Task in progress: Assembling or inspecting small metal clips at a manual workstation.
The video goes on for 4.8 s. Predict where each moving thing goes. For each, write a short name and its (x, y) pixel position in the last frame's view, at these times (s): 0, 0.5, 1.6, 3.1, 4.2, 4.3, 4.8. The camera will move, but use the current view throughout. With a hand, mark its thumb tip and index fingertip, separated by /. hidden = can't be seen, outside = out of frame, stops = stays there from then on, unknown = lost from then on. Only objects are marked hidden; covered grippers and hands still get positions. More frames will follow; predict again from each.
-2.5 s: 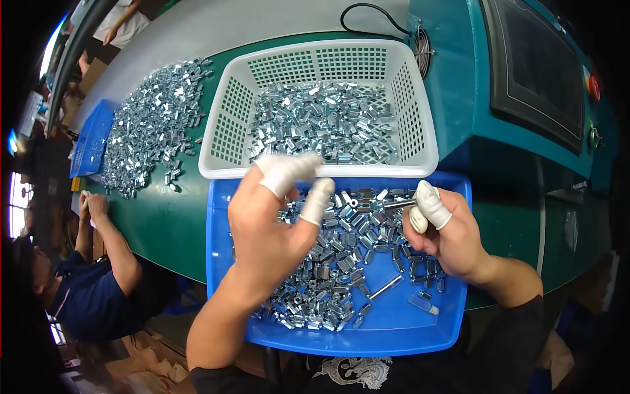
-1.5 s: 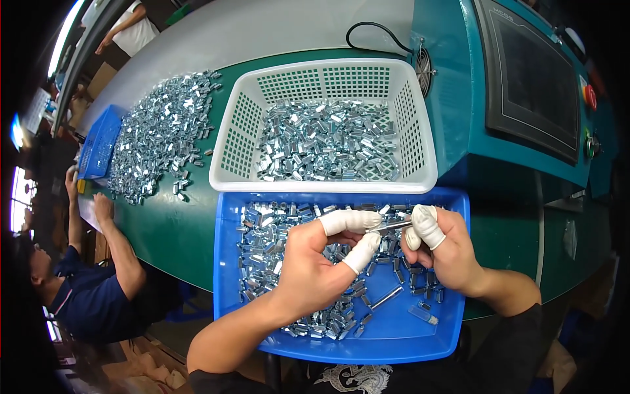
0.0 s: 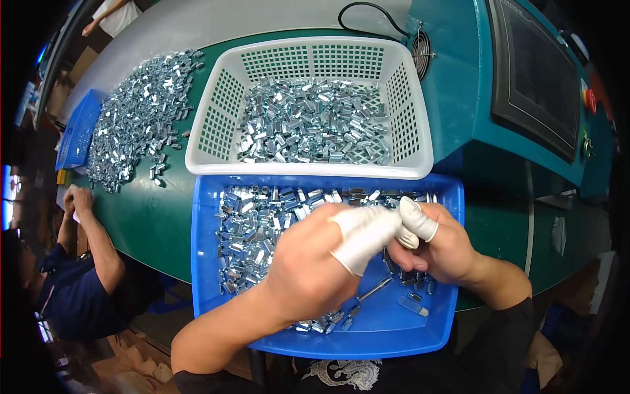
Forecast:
steel gauge pin: hidden hidden (394, 215) (386, 172) (362, 203) (366, 200) (372, 184)
small silver hex sleeve: hidden hidden hidden (316, 173) (341, 211) (344, 206) (357, 227)
left hand: (366, 240)/(387, 212) (386, 248)/(385, 225) (306, 184)/(300, 179) (317, 189)/(316, 164) (341, 224)/(339, 203) (348, 226)/(336, 186) (364, 237)/(353, 216)
right hand: (407, 200)/(400, 249) (396, 205)/(368, 254) (408, 192)/(412, 244) (414, 154)/(387, 187) (372, 184)/(382, 235) (379, 178)/(385, 232) (366, 190)/(365, 249)

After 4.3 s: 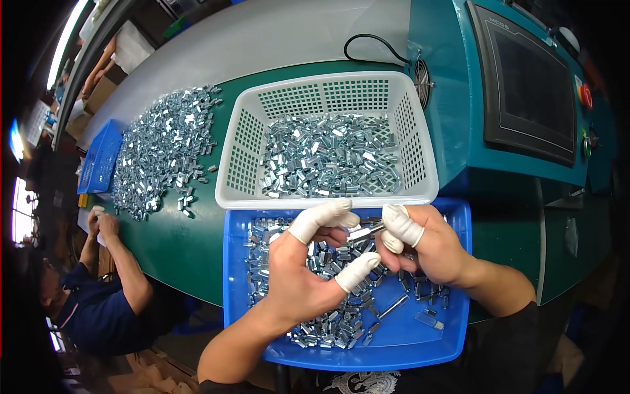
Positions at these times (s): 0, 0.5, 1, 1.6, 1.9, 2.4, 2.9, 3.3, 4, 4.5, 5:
steel gauge pin: (377, 229) (382, 214) (386, 201) (382, 212) (375, 224) (374, 233) (374, 238) (382, 230) (385, 212) (387, 200) (384, 209)
small silver hex sleeve: (358, 234) (370, 252) hidden hidden hidden hidden hidden hidden hidden hidden hidden
small silver hex sleeve: hidden hidden hidden (355, 225) (348, 232) (352, 241) (361, 246) (368, 238) (367, 245) hidden hidden
left hand: (363, 251)/(351, 218) (376, 260)/(365, 244) (312, 195)/(305, 176) (350, 244)/(347, 231) (353, 241)/(350, 224) (355, 250)/(352, 237) (360, 252)/(359, 241) (368, 253)/(356, 234) (365, 254)/(366, 233) (328, 211)/(326, 194) (333, 251)/(340, 240)
right hand: (387, 209)/(395, 255) (377, 219)/(378, 271) (405, 178)/(407, 229) (400, 186)/(398, 236) (391, 208)/(392, 245) (382, 217)/(393, 252) (379, 216)/(390, 261) (390, 204)/(378, 251) (379, 218)/(402, 270) (404, 182)/(408, 228) (401, 186)/(401, 234)

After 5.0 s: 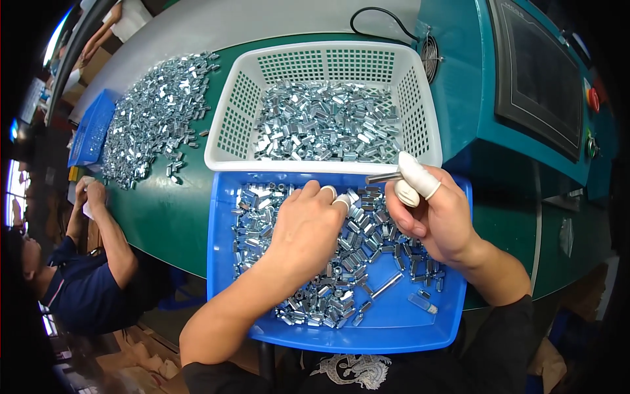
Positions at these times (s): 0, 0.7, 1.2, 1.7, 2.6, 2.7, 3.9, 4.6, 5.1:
steel gauge pin: (388, 177) (390, 185) (382, 199) (382, 197) (387, 173) (388, 175) (383, 198) (385, 195) (397, 179)
small silver hex sleeve: hidden (353, 187) (360, 207) (365, 203) (285, 137) (292, 128) hidden hidden hidden
left hand: (328, 222)/(336, 211) (355, 198)/(357, 175) (366, 218)/(365, 197) (372, 222)/(355, 190) (313, 153)/(304, 137) (311, 150)/(301, 134) (369, 221)/(366, 199) (369, 210)/(368, 194) (354, 227)/(345, 210)
right hand: (408, 154)/(405, 205) (414, 169)/(407, 208) (397, 180)/(385, 222) (396, 176)/(390, 223) (404, 153)/(409, 206) (406, 152)/(410, 206) (402, 180)/(392, 220) (398, 175)/(393, 215) (414, 159)/(407, 207)

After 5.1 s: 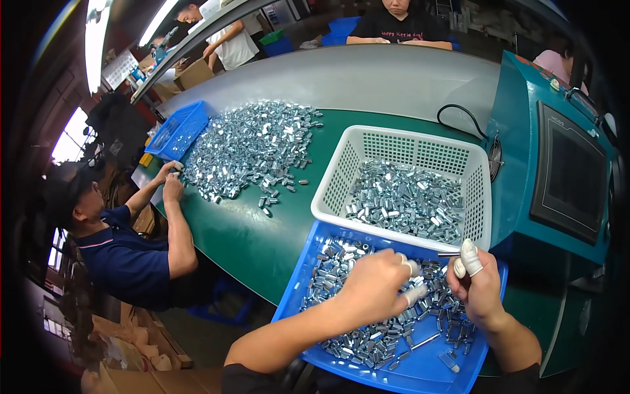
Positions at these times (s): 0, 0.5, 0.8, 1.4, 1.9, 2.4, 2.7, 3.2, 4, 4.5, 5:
steel gauge pin: (454, 254) (450, 253) (448, 252) (444, 265) (438, 272) (440, 270) (441, 264) (449, 255) (444, 254) (443, 261) (439, 269)
small silver hex sleeve: hidden hidden (412, 264) (424, 267) (428, 276) (429, 272) (427, 269) hidden hidden hidden hidden
left hand: (413, 287)/(409, 272) (399, 300)/(396, 290) (415, 273)/(412, 259) (419, 276)/(425, 258) (425, 282)/(429, 271) (423, 272)/(420, 277) (425, 270)/(428, 256) (409, 283)/(404, 271) (415, 279)/(412, 264) (419, 271)/(424, 259) (426, 282)/(432, 266)

